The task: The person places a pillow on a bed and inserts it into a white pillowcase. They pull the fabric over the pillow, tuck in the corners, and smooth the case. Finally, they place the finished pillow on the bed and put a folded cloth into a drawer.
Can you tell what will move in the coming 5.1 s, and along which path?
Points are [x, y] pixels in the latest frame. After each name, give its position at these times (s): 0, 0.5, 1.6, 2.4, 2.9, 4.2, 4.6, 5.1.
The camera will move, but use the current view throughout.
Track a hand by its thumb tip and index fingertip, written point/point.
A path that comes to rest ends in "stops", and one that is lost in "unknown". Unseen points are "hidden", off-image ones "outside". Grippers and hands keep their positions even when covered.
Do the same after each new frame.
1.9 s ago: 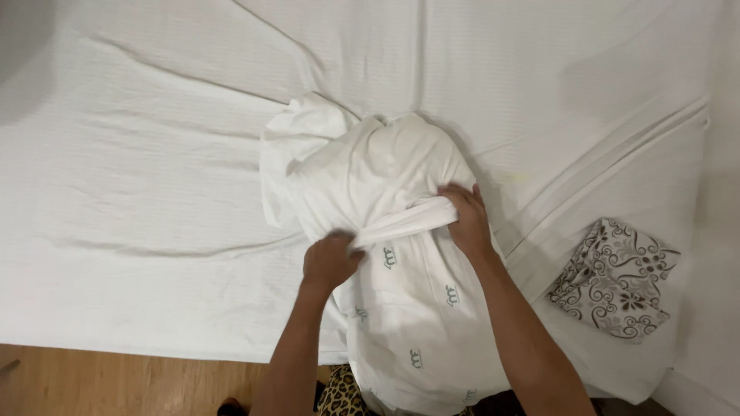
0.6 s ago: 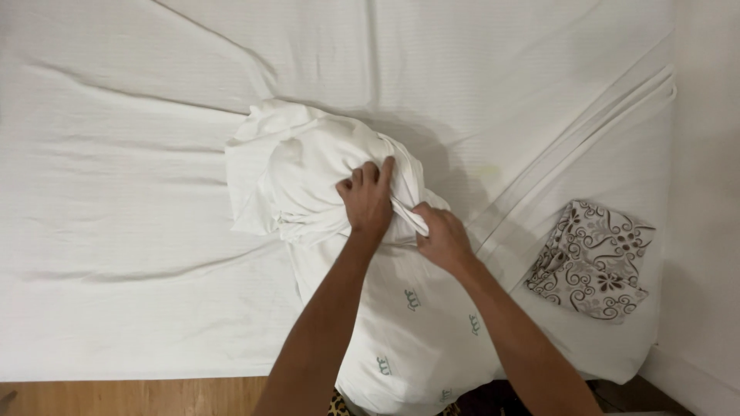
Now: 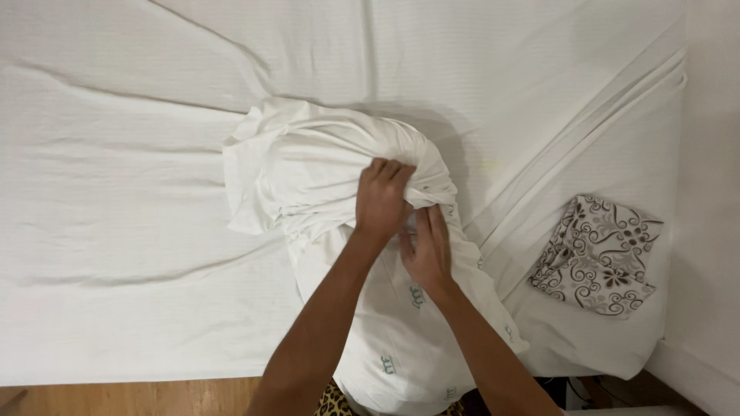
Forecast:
white pillow with green logos: [399, 303] [399, 302] [391, 310] [419, 318] [408, 332] [393, 332] [383, 340] [404, 335]
white pillowcase: [335, 168] [336, 180] [341, 177] [351, 186] [365, 192] [351, 179] [357, 155] [340, 164]
left hand: [400, 194]/[412, 168] [420, 207]/[414, 191] [419, 246]/[445, 224] [388, 262]/[401, 242] [392, 269]/[406, 236] [303, 251]/[300, 233] [347, 286]/[344, 269] [398, 251]/[410, 231]
right hand: [404, 231]/[419, 201] [381, 224]/[389, 206] [374, 224]/[389, 199] [446, 222]/[451, 205] [446, 293]/[446, 280] [366, 260]/[365, 241] [439, 211]/[438, 197] [405, 220]/[441, 192]

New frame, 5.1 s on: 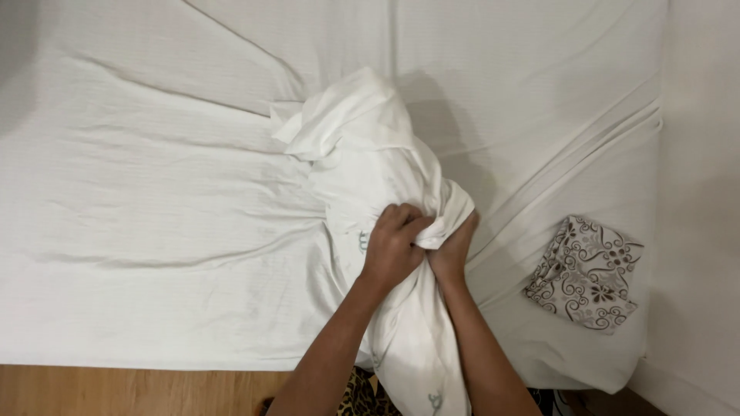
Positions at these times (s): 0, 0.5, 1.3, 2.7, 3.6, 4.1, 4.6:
white pillow with green logos: [414, 318] [441, 285] [456, 289] [423, 315] [421, 339] [421, 352] [427, 334]
white pillowcase: [370, 156] [408, 128] [441, 147] [418, 166] [413, 178] [405, 202] [405, 187]
left hand: [416, 238]/[431, 218] [429, 213]/[417, 181] [383, 223]/[389, 200] [371, 259]/[384, 235] [363, 271]/[361, 255] [370, 295]/[368, 264] [384, 279]/[386, 262]
right hand: [421, 215]/[455, 193] [477, 212]/[473, 181] [521, 225]/[536, 212] [447, 239]/[446, 217] [412, 262]/[399, 239] [408, 293]/[407, 290] [442, 255]/[429, 231]

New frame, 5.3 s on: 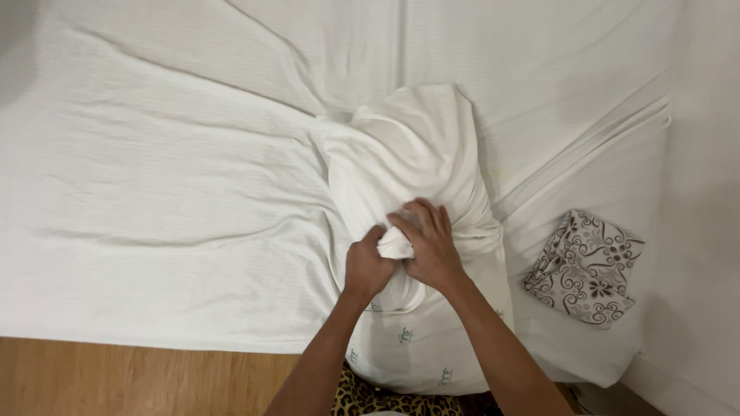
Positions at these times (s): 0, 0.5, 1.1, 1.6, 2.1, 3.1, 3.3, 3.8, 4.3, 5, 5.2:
white pillow with green logos: [422, 329] [420, 323] [422, 322] [424, 319] [424, 326] [433, 324] [435, 328] [421, 314] [437, 314] [432, 316] [439, 319]
white pillowcase: [407, 168] [422, 163] [433, 163] [440, 162] [430, 166] [450, 164] [450, 169] [407, 171] [405, 165] [402, 170] [396, 169]
left hand: [387, 248]/[382, 227] [383, 225]/[355, 199] [412, 231]/[393, 212] [399, 212]/[389, 209] [395, 250]/[385, 216] [412, 229]/[413, 204] [418, 245]/[403, 199] [354, 243]/[339, 220] [450, 225]/[454, 186] [459, 232]/[448, 211] [473, 222]/[467, 193]
right hand: [406, 250]/[392, 216] [416, 257]/[404, 231] [425, 233]/[426, 226] [423, 235]/[419, 210] [420, 234]/[415, 211] [438, 174]/[440, 151] [403, 197]/[398, 180] [483, 197]/[475, 171] [477, 208]/[474, 204] [479, 218]/[475, 216] [475, 221]/[471, 222]

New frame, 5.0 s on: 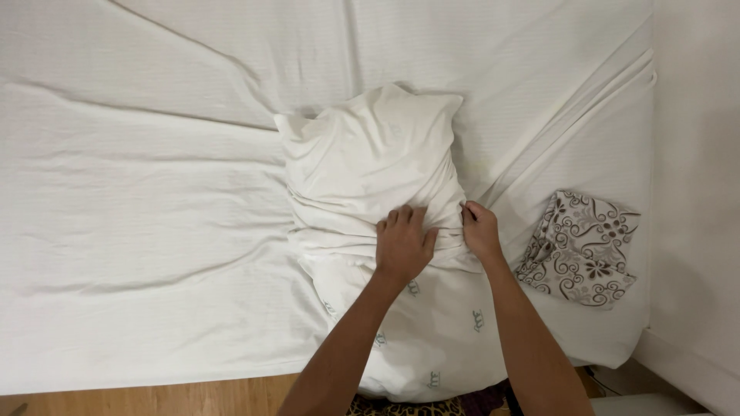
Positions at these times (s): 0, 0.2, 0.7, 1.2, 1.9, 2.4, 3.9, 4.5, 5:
white pillow with green logos: [422, 318] [427, 322] [408, 331] [410, 327] [366, 309] [375, 289] [389, 296] [395, 296] [403, 293]
white pillowcase: [372, 173] [363, 174] [345, 185] [406, 155] [328, 152] [376, 139] [379, 152] [394, 154] [386, 147]
left hand: [434, 231]/[421, 210] [445, 219]/[434, 190] [393, 207]/[374, 157] [381, 187]/[363, 147] [291, 173]/[314, 170] [337, 189]/[316, 165] [362, 198]/[362, 178] [394, 142]/[398, 130] [428, 178]/[424, 146]
right hand: [462, 209]/[458, 208] [456, 214]/[452, 215] [407, 258]/[415, 261] [399, 259]/[397, 255] [364, 220]/[370, 194] [365, 217]/[374, 192] [432, 136]/[436, 128] [446, 153]/[444, 150] [471, 153]/[464, 140]

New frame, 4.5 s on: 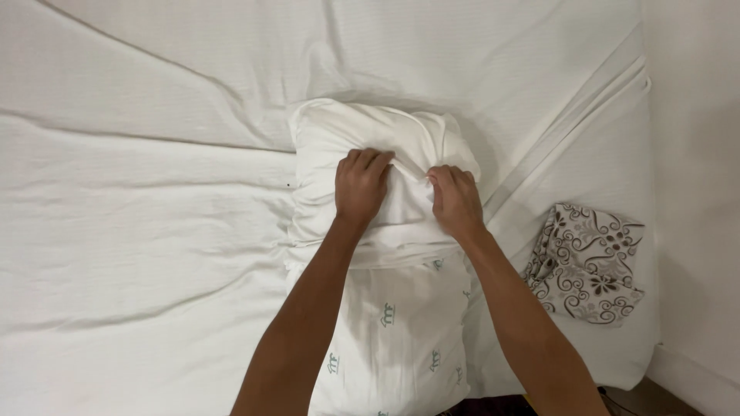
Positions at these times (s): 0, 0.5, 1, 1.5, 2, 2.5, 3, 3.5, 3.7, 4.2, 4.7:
white pillow with green logos: [395, 324] [403, 320] [413, 320] [408, 326] [407, 328] [403, 334] [400, 336] [377, 351] [363, 357] [360, 354] [370, 348]
white pillowcase: [387, 179] [379, 173] [393, 178] [377, 185] [377, 183] [379, 201] [373, 198] [371, 206] [366, 212] [370, 213] [367, 207]
left hand: [387, 168]/[391, 156] [422, 202]/[417, 171] [401, 209]/[413, 183] [404, 220]/[398, 196] [384, 220]/[388, 196] [386, 218]/[382, 222] [382, 205]/[379, 188] [285, 200]/[286, 195] [279, 226]/[281, 226] [302, 241]/[292, 222] [337, 249]/[327, 219]
right hand: [440, 176]/[437, 173] [464, 175]/[456, 162] [450, 213]/[441, 191] [436, 201]/[440, 173] [414, 211]/[410, 212] [408, 197]/[419, 174] [411, 179]/[419, 160] [419, 180]/[426, 158] [395, 188]/[394, 169] [331, 222]/[325, 222] [353, 231]/[342, 215]

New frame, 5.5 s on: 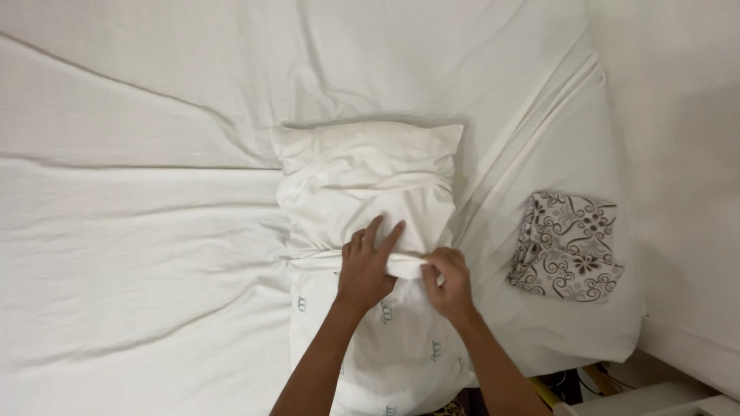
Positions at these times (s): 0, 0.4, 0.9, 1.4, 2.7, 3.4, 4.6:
white pillow with green logos: [399, 329] [410, 341] [405, 333] [399, 326] [382, 366] [366, 364] [344, 343]
white pillowcase: [368, 196] [378, 201] [377, 195] [392, 193] [380, 229] [370, 232] [344, 180]
left hand: [391, 273]/[400, 222] [416, 286]/[416, 279] [418, 267]/[441, 228] [387, 238]/[400, 222] [322, 318]/[323, 289] [312, 317]/[280, 296] [442, 356]/[432, 315]
right hand: [427, 264]/[425, 258] [435, 261]/[441, 230] [420, 276]/[424, 264] [435, 280]/[437, 262] [374, 327]/[373, 319] [405, 334]/[400, 317] [434, 305]/[420, 292]

